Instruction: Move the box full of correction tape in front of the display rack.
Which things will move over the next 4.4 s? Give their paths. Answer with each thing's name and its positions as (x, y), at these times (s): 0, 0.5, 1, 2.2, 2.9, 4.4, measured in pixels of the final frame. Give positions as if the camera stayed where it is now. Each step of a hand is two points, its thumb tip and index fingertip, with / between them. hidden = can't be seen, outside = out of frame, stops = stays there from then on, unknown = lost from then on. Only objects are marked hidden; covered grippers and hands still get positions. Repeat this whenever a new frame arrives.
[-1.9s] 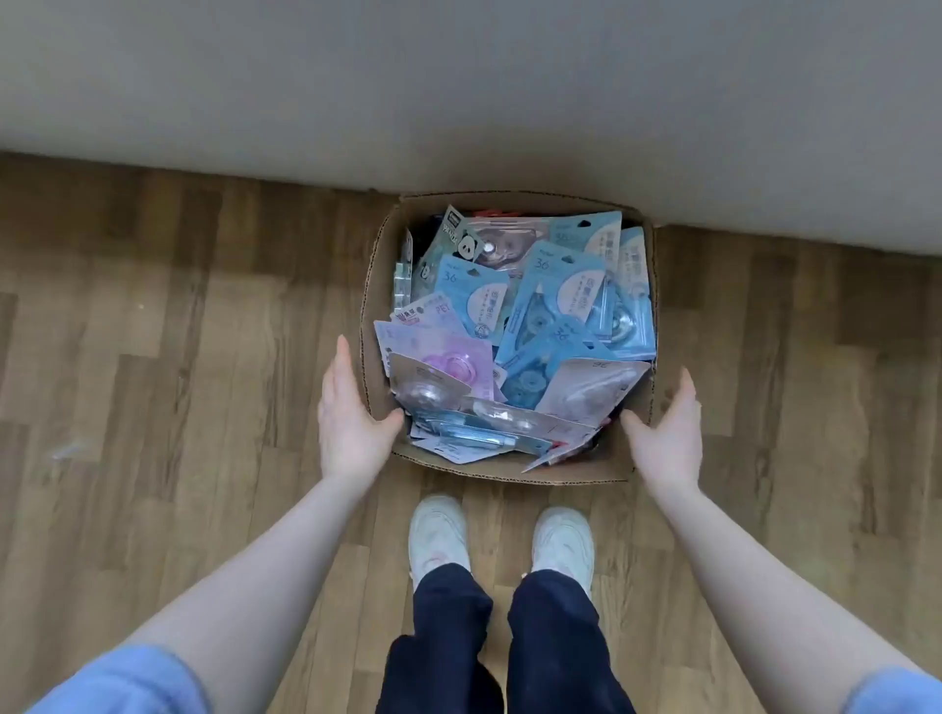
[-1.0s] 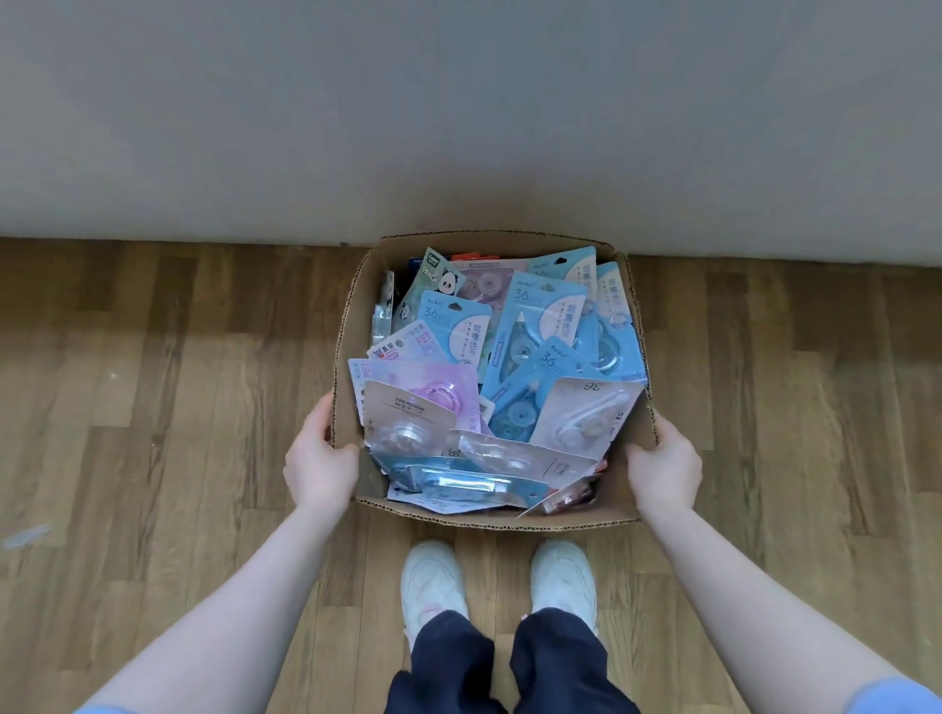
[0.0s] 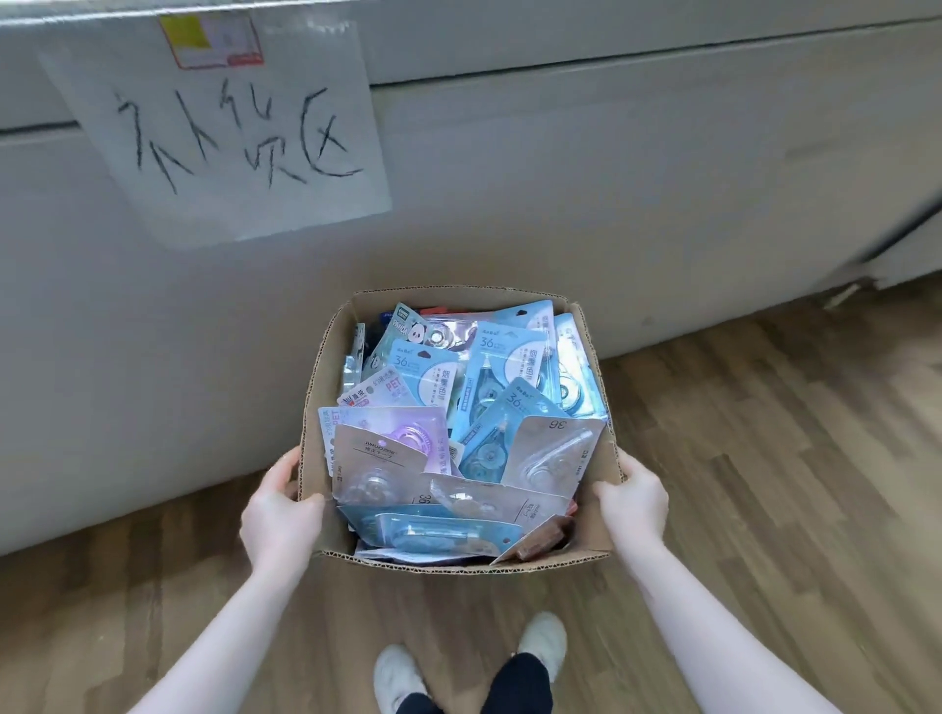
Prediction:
cardboard box of correction tapes: (459, 430) (635, 393) (871, 378) outside outside outside
left hand: (316, 496)/(304, 445) (489, 420)/(489, 365) (718, 354)/(732, 306) outside outside outside
right hand: (603, 490)/(594, 446) (788, 488)/(783, 443) outside outside outside outside

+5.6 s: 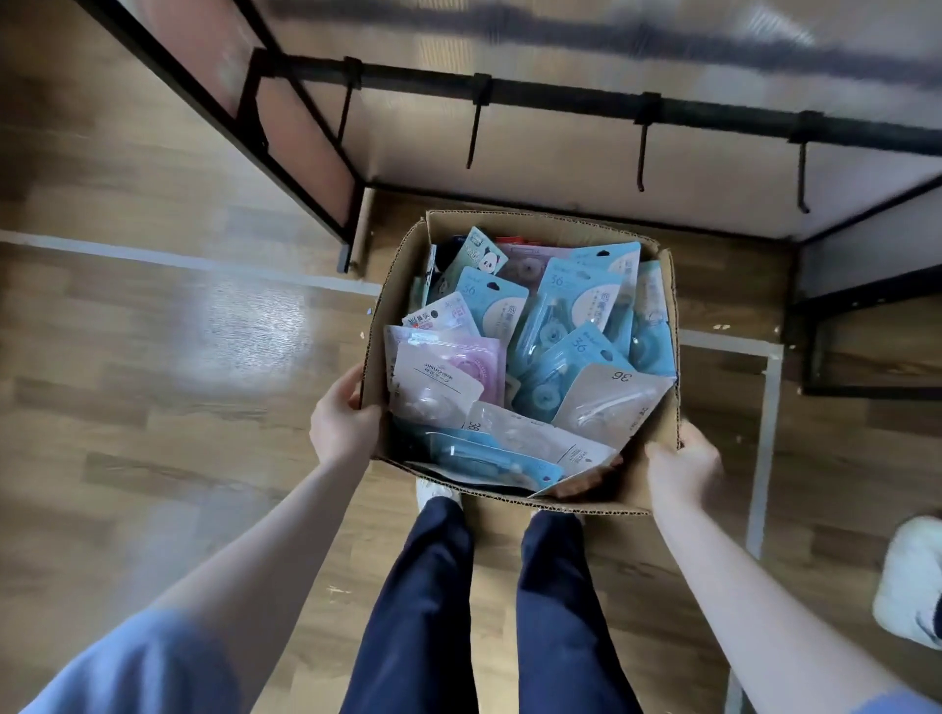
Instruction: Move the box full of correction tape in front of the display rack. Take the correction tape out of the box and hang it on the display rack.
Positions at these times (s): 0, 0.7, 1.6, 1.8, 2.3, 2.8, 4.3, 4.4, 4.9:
white correction tape pack: (433, 389) (433, 389) (433, 389) (433, 389) (462, 386) (461, 395) (311, 205) (258, 139) hidden
white correction tape pack: (611, 405) (611, 405) (611, 405) (611, 405) (564, 388) (557, 395) (596, 175) (607, 117) hidden
left hand: (370, 416)/(371, 363) (406, 390)/(405, 360) (420, 401)/(409, 366) (415, 399)/(413, 346) (456, 393)/(455, 365) (454, 380)/(453, 382) (277, 145)/(271, 160) (212, 54)/(207, 75) unknown
right hand: (653, 453)/(653, 430) (603, 413)/(612, 393) (593, 397)/(598, 378) (606, 387)/(612, 350) (578, 374)/(579, 351) (574, 373)/(572, 375) (669, 32)/(669, 52) outside unknown

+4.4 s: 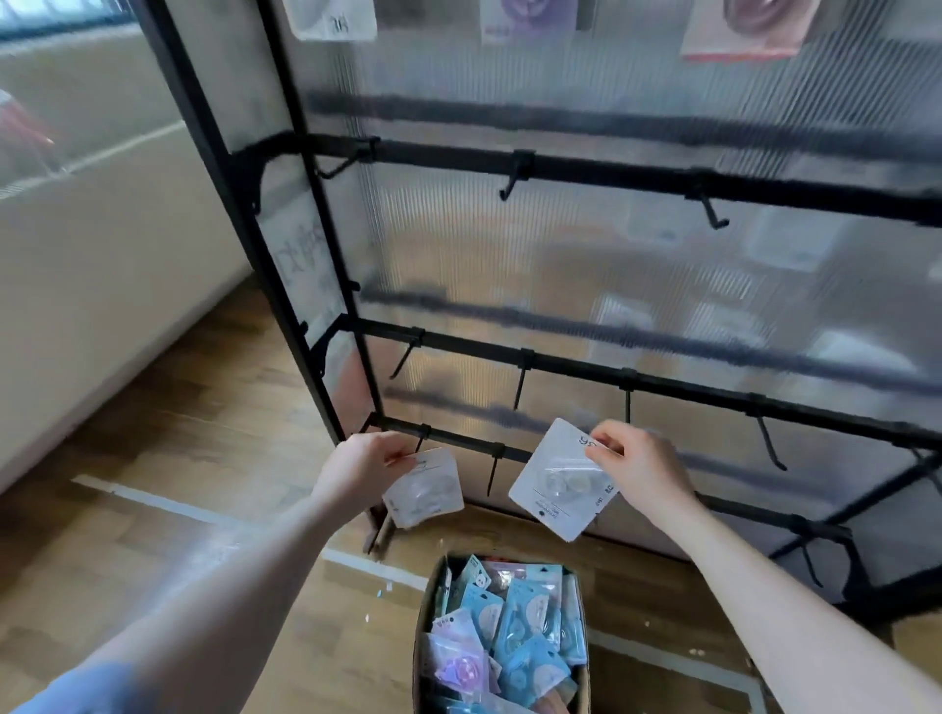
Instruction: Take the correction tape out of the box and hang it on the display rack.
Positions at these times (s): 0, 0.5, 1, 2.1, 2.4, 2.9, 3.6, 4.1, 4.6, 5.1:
white correction tape pack: (422, 487) (371, 328) (251, 70) outside outside outside outside outside outside outside
white correction tape pack: (565, 480) (596, 307) (635, 110) outside outside outside (439, 2) (451, 21) (423, 4) outside
left hand: (412, 455)/(406, 460) (365, 284)/(356, 288) (266, 46)/(257, 51) outside outside outside outside outside outside outside
right hand: (588, 442)/(588, 449) (645, 268)/(644, 273) (727, 86)/(728, 79) outside outside (551, 5)/outside (525, 26)/outside (529, 42)/(533, 2) (497, 46)/outside (478, 44)/(485, 23)

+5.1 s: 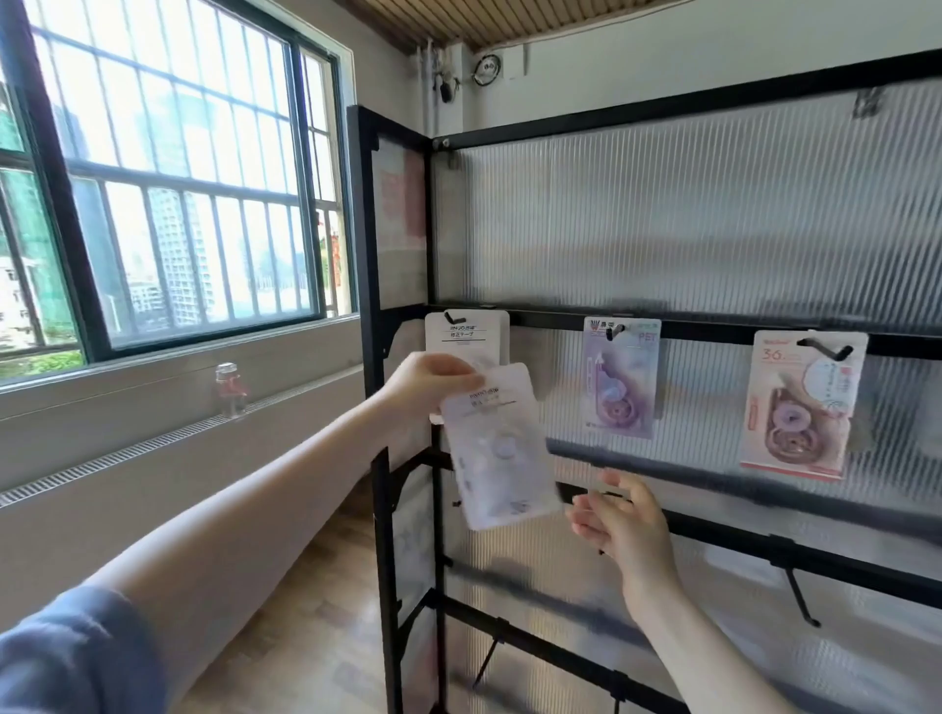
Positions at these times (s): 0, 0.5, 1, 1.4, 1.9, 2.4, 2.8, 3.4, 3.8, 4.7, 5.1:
white correction tape pack: (499, 448) (460, 365) (456, 373) (456, 371) (464, 373) (471, 369) (467, 369) (455, 361) stops
left hand: (482, 379)/(480, 381) (463, 295)/(456, 298) (457, 305)/(454, 308) (448, 301)/(449, 301) (450, 308)/(451, 313) (453, 310)/(458, 315) (443, 330)/(432, 303) (488, 558)/(468, 505) outside outside outside
right hand: (592, 491)/(595, 475) (608, 514)/(610, 496) (590, 525)/(592, 494) (577, 529)/(580, 497) (576, 547)/(579, 514) (574, 546)/(582, 510) (593, 562)/(620, 514) outside/(714, 661) outside outside outside

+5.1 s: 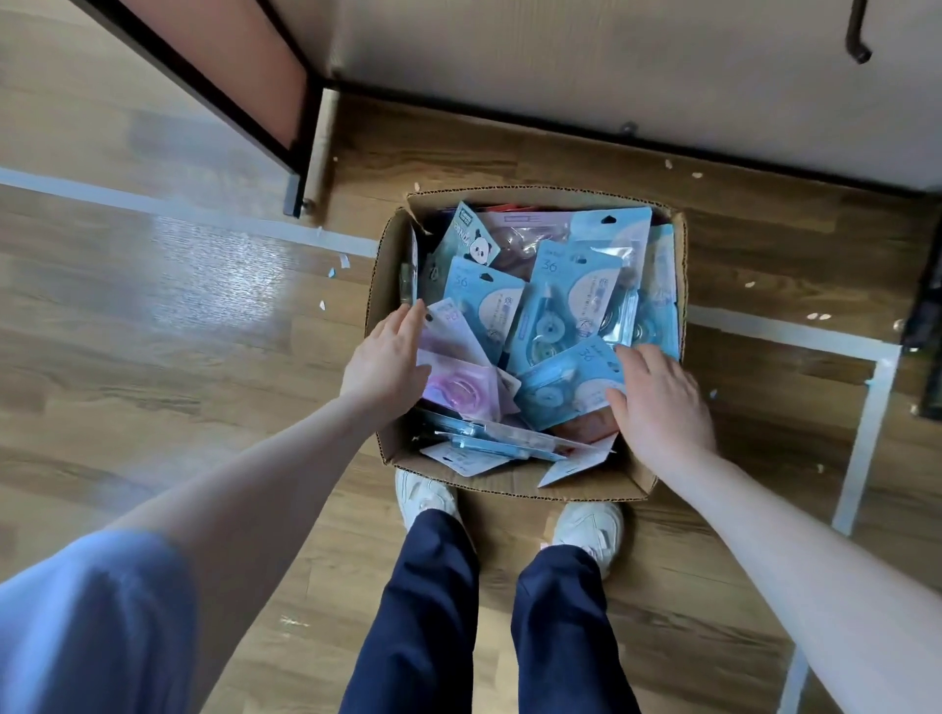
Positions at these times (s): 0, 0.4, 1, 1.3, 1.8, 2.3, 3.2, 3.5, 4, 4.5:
purple correction tape pack: (458, 386) (451, 382) (459, 336) (454, 314) hidden hidden hidden hidden hidden hidden
blue correction tape pack: (567, 383) (575, 399) (631, 359) (719, 325) hidden hidden hidden hidden hidden hidden
left hand: (422, 358)/(415, 295) (439, 335)/(431, 331) (442, 293)/(437, 295) (432, 231)/(428, 233) unknown
right hand: (607, 385)/(617, 344) (614, 385)/(632, 403) (675, 333)/(678, 343) (790, 260)/(772, 277) unknown

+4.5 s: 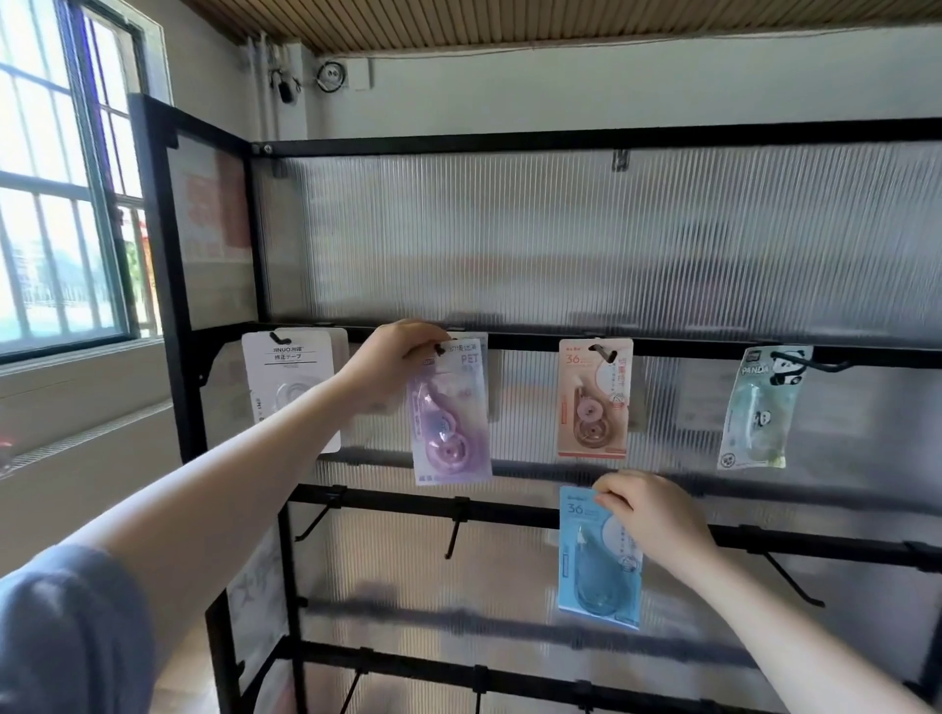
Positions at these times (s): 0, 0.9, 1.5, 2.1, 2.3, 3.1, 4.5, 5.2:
blue correction tape pack: (601, 558) (623, 538) (812, 563) outside outside outside outside outside
left hand: (426, 344)/(442, 336) (418, 326)/(426, 315) (495, 440)/(477, 392) (688, 496)/(656, 441) (703, 489)/(667, 433) (708, 499)/(672, 447) (693, 498)/(659, 449) (711, 529)/(673, 473)
right hand: (597, 485)/(591, 489) (621, 464)/(618, 469) (794, 473)/(785, 483) outside outside outside outside outside

